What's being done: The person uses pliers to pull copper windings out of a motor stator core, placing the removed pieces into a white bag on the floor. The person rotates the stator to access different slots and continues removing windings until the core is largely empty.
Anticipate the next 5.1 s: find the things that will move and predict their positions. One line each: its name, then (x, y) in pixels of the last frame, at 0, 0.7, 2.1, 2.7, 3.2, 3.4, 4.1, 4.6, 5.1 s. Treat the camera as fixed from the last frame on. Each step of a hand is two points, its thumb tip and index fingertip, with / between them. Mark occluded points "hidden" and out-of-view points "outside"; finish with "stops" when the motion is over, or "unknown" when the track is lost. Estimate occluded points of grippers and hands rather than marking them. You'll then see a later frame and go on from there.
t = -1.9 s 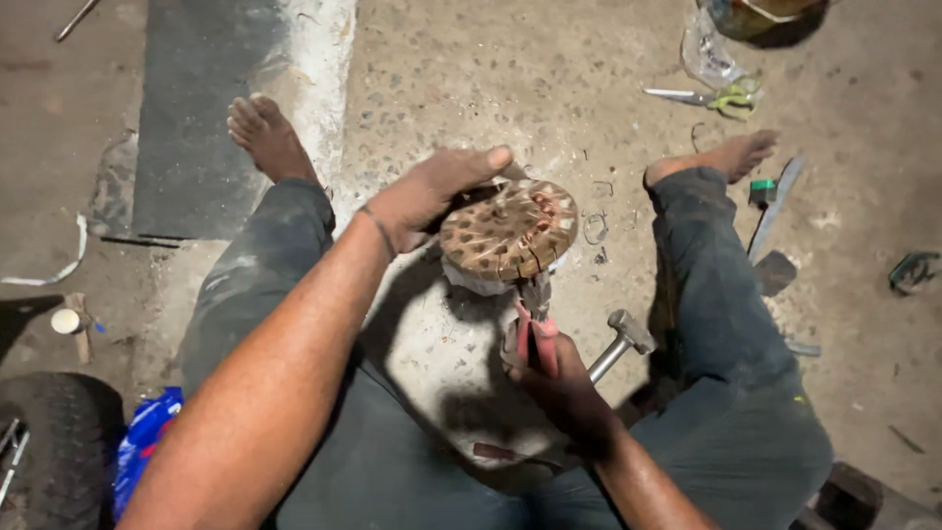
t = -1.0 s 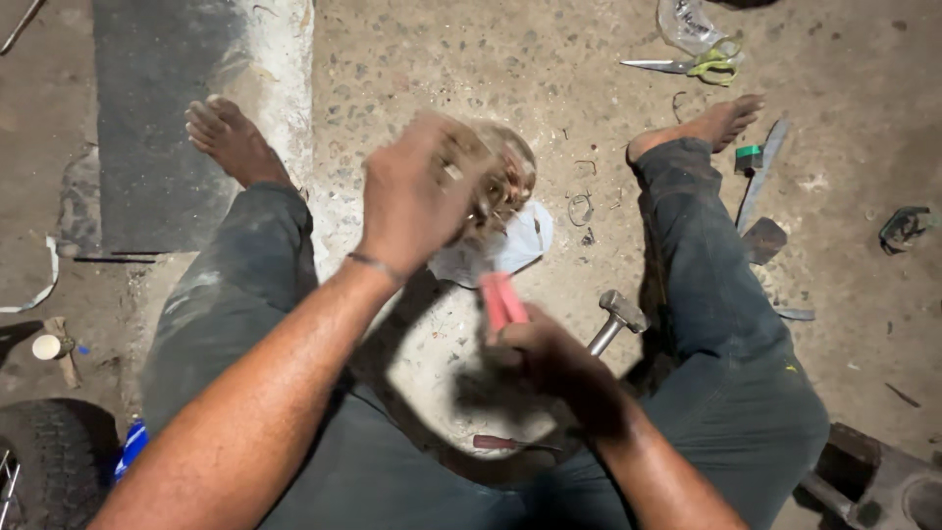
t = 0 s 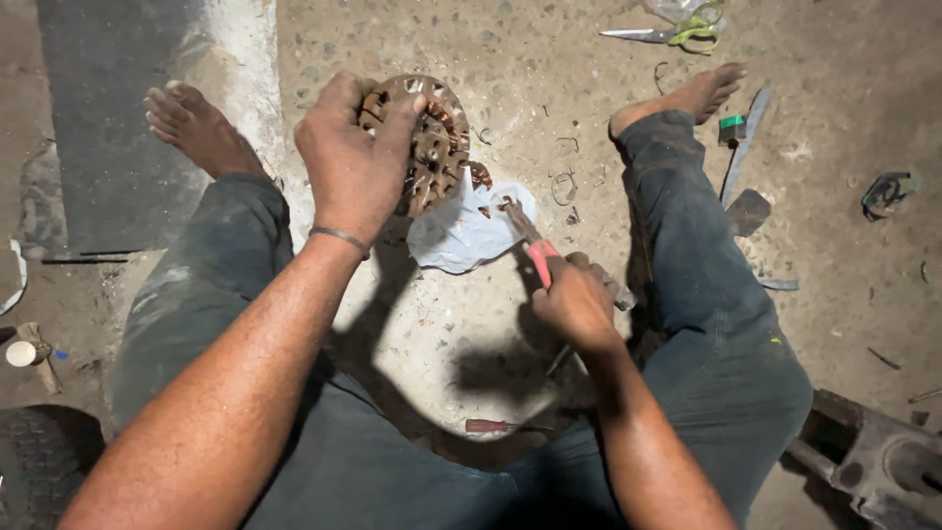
mostly stripped slotted stator core: (412, 144) (422, 159) (462, 221) (416, 195) (413, 195) (418, 201) (440, 186) (466, 181) (427, 156)
red-handled pliers: (537, 250) (543, 252) (527, 231) (500, 255) (478, 275) (481, 281) (508, 264) (445, 296) (519, 243)
left hand: (413, 98)/(382, 108) (430, 120)/(393, 130) (464, 169)/(446, 169) (404, 131)/(434, 161) (440, 177)/(438, 149) (455, 198)/(452, 158) (458, 150)/(426, 160) (497, 169)/(451, 158) (444, 118)/(400, 124)
right hand: (545, 298)/(548, 273) (539, 306)/(556, 269) (528, 284)/(513, 236) (505, 335)/(478, 265) (488, 328)/(473, 281) (480, 322)/(487, 297) (509, 289)/(520, 279) (446, 344)/(448, 336) (527, 287)/(532, 259)

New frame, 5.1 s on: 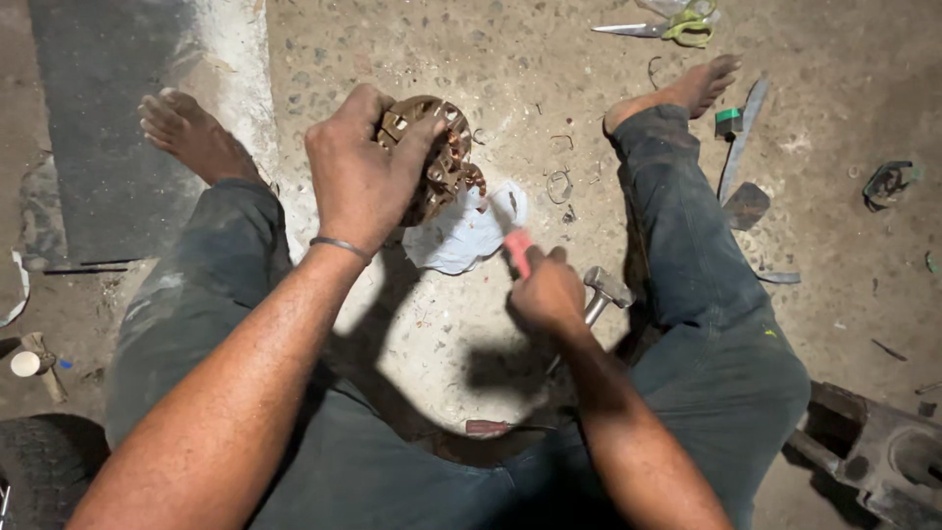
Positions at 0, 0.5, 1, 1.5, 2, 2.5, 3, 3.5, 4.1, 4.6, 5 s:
mostly stripped slotted stator core: (419, 158) (415, 162) (432, 179) (454, 223) (397, 189) (405, 200) (416, 205) (451, 188) (467, 174) (397, 140) (415, 145)
red-handled pliers: (517, 241) (526, 252) (517, 230) (502, 230) (457, 262) (468, 272) (483, 282) (503, 280) (433, 313) (538, 229) (529, 250)
small copper winding piece: (512, 199) (483, 214) hidden hidden hidden hidden hidden hidden hidden hidden hidden
small copper winding piece: hidden hidden hidden hidden hidden hidden hidden hidden hidden (522, 172) (486, 213)
left hand: (435, 119)/(392, 126) (430, 123)/(389, 130) (418, 121)/(399, 140) (471, 162)/(462, 197) (395, 120)/(423, 154) (420, 141)/(428, 159) (465, 174)/(436, 173) (451, 146)/(446, 168) (468, 152)/(440, 132) (390, 97)/(361, 100) (413, 110)/(385, 114)
right hand: (526, 285)/(530, 257) (534, 306)/(539, 270) (524, 290)/(504, 245) (495, 311)/(475, 238) (467, 326)/(447, 284) (487, 331)/(469, 295) (482, 325)/(488, 298) (493, 311)/(507, 295) (448, 356)/(446, 348) (535, 276)/(556, 246) (535, 302)/(539, 267)

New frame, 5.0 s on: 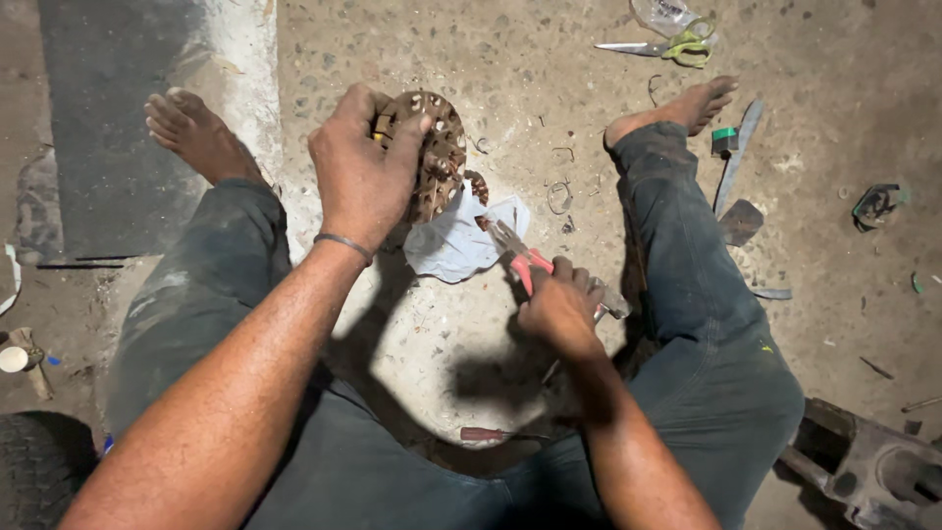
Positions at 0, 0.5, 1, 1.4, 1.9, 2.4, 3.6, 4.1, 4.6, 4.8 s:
mostly stripped slotted stator core: (419, 153) (447, 186) (456, 220) (431, 191) (434, 192) (441, 193) (424, 186) (443, 184) (455, 178) (504, 161)
red-handled pliers: (525, 261) (511, 239) (498, 248) (472, 280) (491, 292) (501, 284) (465, 264) (496, 278) (544, 228) (539, 251)
left hand: (418, 119)/(390, 122) (428, 144)/(424, 143) (456, 167)/(469, 206) (427, 154)/(434, 169) (460, 191)/(433, 149) (458, 144)/(434, 140) (421, 164)/(423, 143) (469, 185)/(463, 136) (498, 138)/(465, 143) (538, 145)/(523, 120)
right hand: (530, 312)/(535, 278) (516, 306)/(494, 248) (497, 325)/(476, 256) (477, 346)/(462, 285) (488, 333)/(487, 316) (488, 324)/(490, 323) (470, 310)/(451, 274) (488, 319)/(480, 295) (534, 260)/(549, 244) (521, 271)/(535, 262)

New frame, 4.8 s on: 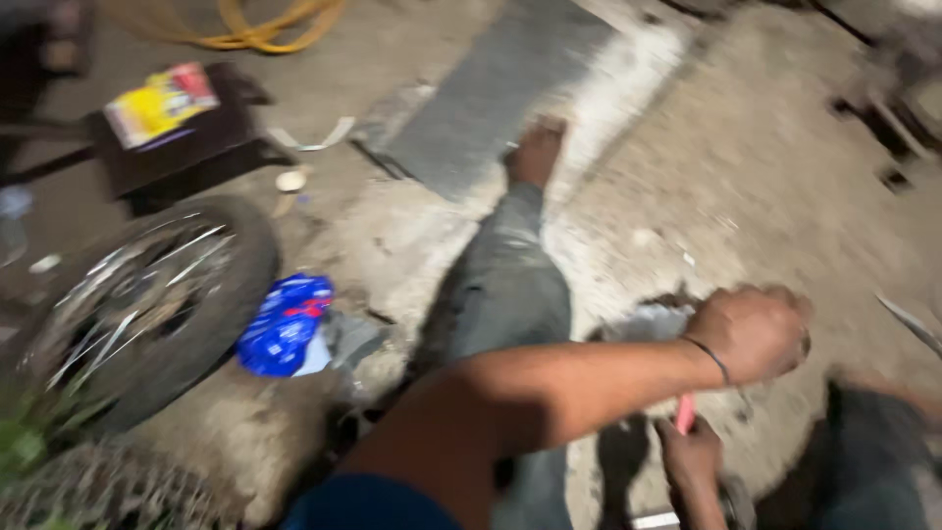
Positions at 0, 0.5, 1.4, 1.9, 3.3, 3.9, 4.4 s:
mostly stripped slotted stator core: (780, 336) (767, 270) (685, 285) (648, 254) (702, 251) stops
stator with full copper windings: (700, 318) (700, 318) (700, 318) (700, 318) (700, 318) (706, 324) (740, 295)
red-handled pliers: (686, 412) (744, 431) (683, 403) (668, 385) (696, 383) (684, 388) (690, 382)
left hand: (796, 342)/(794, 313) (776, 214)/(730, 215) (689, 246)/(654, 237) (621, 256)/(610, 232) (667, 300)/(670, 292) (700, 318)/(701, 289) (727, 285)/(712, 256)
right hand: (658, 415)/(673, 418) (723, 456)/(742, 451) (677, 436)/(679, 427) (669, 414)/(676, 400) (690, 389)/(689, 388) (677, 397)/(670, 393) (686, 392)/(681, 385)

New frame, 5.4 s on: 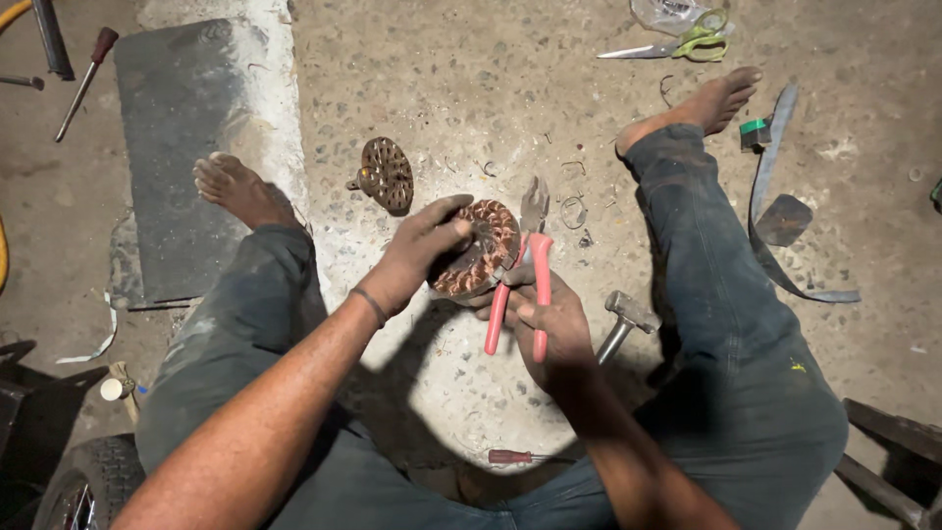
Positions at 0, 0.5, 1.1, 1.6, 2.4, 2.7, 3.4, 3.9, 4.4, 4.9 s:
mostly stripped slotted stator core: (386, 175) (386, 175) (386, 175) (386, 175) (386, 175) (386, 175) (398, 182) (473, 232) (469, 221) (469, 221)
stator with full copper windings: (474, 249) (456, 259) (432, 307) (438, 363) (438, 341) stops
red-handled pliers: (527, 258) (525, 254) (565, 265) (530, 325) stops
white plastic bag: (470, 259) (470, 259) (470, 259) (478, 259) (468, 276) (475, 279) (458, 280) (472, 279) (481, 272) (483, 274)
left hand: (464, 226)/(471, 205) (430, 210)/(481, 242) (455, 273)/(468, 292) (481, 364)/(466, 341) (427, 271)/(439, 261) (447, 302)/(446, 287) (397, 173)/(396, 146) (474, 263)/(475, 253) (453, 291)/(450, 239) (470, 307)/(463, 234)
right hand: (523, 311)/(508, 278) (536, 335)/(508, 270) (557, 276)/(571, 269) (509, 240)/(536, 232) (517, 263)/(506, 261) (527, 273)/(524, 260) (516, 290)/(510, 274) (521, 279)/(511, 272) (517, 292)/(527, 227) (523, 296)/(523, 227)

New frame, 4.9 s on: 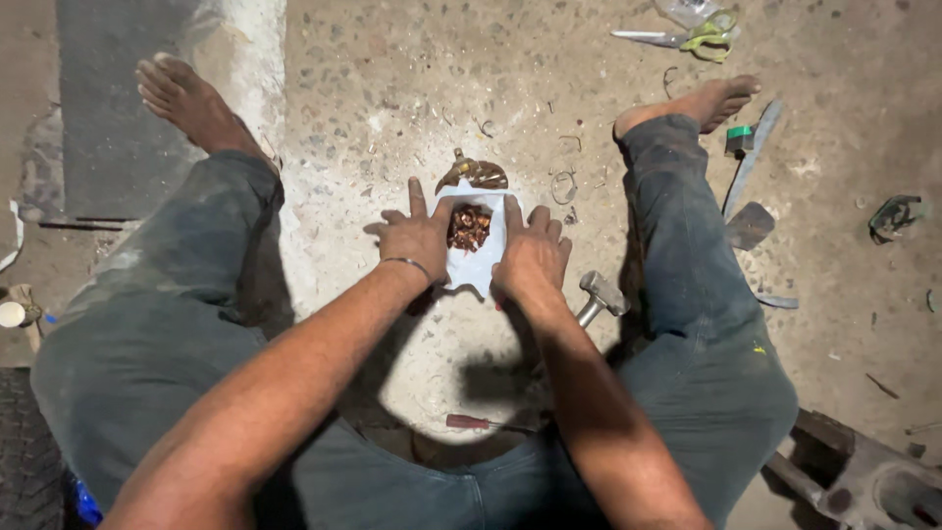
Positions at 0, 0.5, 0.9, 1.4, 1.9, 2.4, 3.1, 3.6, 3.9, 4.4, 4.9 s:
stator with full copper windings: (412, 301) (412, 301) (412, 301) (413, 284) (365, 282) (475, 181) (469, 223) (462, 209) (463, 193) (474, 165) (479, 193)
red-handled pliers: (504, 298) (504, 298) (504, 298) (531, 260) (536, 250) (637, 224) (556, 236) (549, 232) (636, 231) (616, 298) (524, 290)
white plastic bag: (473, 236) (475, 231) (480, 232) (493, 239) stops
left hand: (446, 272)/(448, 194) (456, 252)/(446, 204) (470, 256)/(465, 205) (435, 270)/(385, 241) (373, 266)/(355, 260) (438, 164)/(447, 139) (477, 161)/(488, 184) (460, 132)/(504, 161) (461, 97)/(509, 149) (464, 88)/(512, 130) (475, 132)/(509, 166)
right hand: (501, 267)/(510, 197) (482, 252)/(495, 205) (482, 239)/(508, 190) (527, 294)/(540, 287) (527, 232)/(534, 252) (581, 237)/(577, 210) (489, 243)/(513, 222) (497, 250)/(492, 222) (601, 240)/(608, 232) (594, 317)/(578, 304) (516, 338)/(518, 300)

